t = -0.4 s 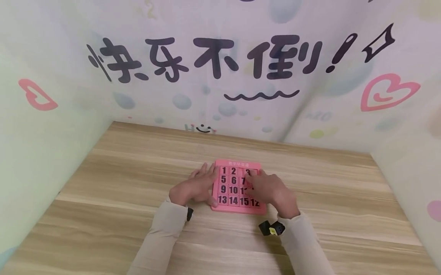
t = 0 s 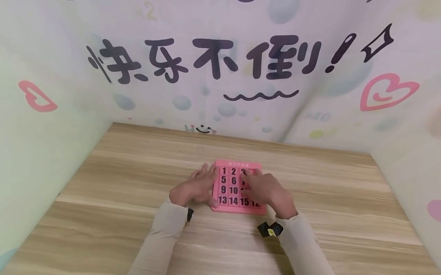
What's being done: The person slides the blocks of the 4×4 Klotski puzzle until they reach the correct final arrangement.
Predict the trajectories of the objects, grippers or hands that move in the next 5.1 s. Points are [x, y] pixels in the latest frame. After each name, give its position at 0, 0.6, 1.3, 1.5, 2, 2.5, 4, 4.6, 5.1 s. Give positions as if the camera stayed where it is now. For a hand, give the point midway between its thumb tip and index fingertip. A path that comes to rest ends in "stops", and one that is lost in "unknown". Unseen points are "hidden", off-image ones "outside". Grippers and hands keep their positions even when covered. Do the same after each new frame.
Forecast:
pink number 4 tile: hidden [253, 182] [254, 182] [254, 181] [254, 180] [253, 176] [253, 173] stops
right hand: [239, 182] [249, 173] [253, 170] [253, 170] [253, 170] [252, 176] [254, 207] [252, 198] [251, 193]

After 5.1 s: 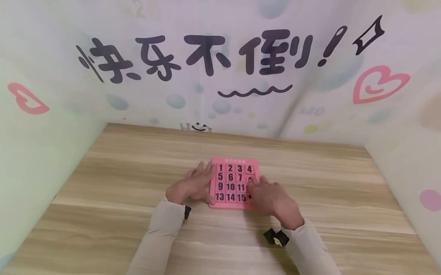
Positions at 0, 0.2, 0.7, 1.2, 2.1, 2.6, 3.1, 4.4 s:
pink number 12 tile: [252, 198] [252, 198] [252, 198] [251, 196] [251, 193] [251, 191] stops
right hand: [247, 189] [247, 188] [246, 187] [251, 198] [253, 202] [252, 200] [251, 197] [248, 202]

